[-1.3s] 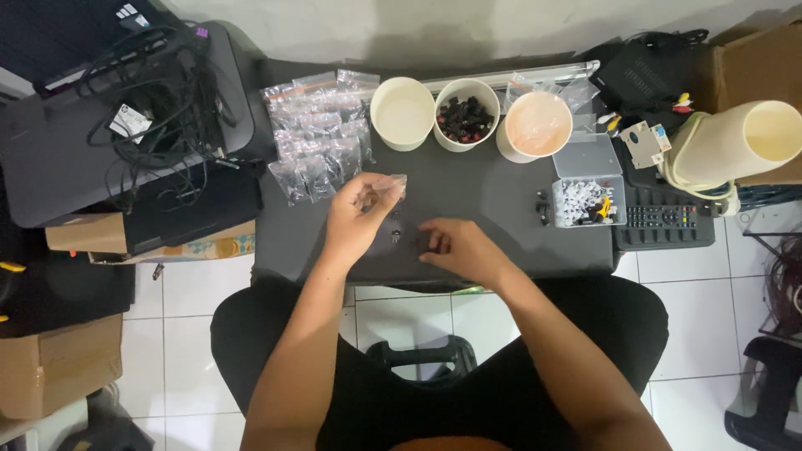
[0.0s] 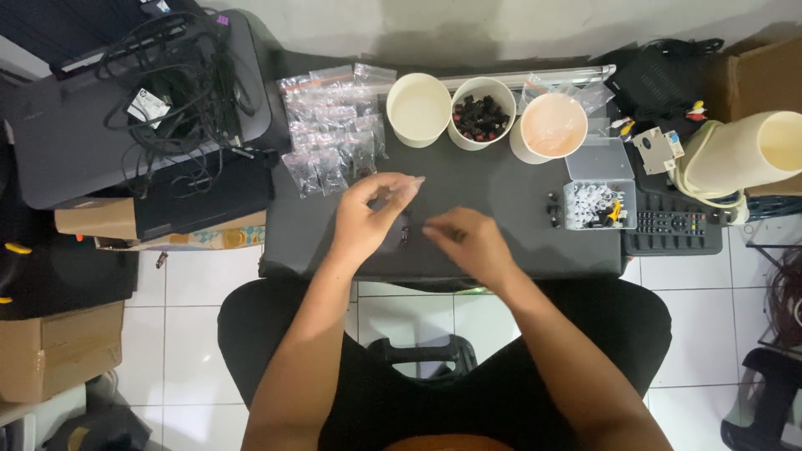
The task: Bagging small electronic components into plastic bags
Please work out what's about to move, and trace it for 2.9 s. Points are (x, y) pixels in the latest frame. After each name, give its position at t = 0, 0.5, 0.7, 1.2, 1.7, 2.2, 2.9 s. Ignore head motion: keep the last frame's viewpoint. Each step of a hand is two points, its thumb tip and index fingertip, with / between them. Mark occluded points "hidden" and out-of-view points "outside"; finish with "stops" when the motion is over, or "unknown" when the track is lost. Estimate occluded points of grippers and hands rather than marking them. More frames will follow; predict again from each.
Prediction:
small clear zip bag with components: (403, 189) (450, 209) (456, 210) (461, 209) (461, 209) (420, 207) (343, 168)
left hand: (420, 187)/(412, 178) (451, 208)/(452, 208) (452, 210)/(447, 205) (463, 208)/(455, 193) (460, 210)/(459, 206) (412, 203)/(409, 198) (344, 191)/(337, 176)
right hand: (427, 231)/(428, 223) (462, 209)/(462, 203) (469, 206)/(470, 198) (473, 210)/(471, 212) (472, 207)/(470, 208) (432, 218)/(432, 211) (356, 174)/(357, 175)

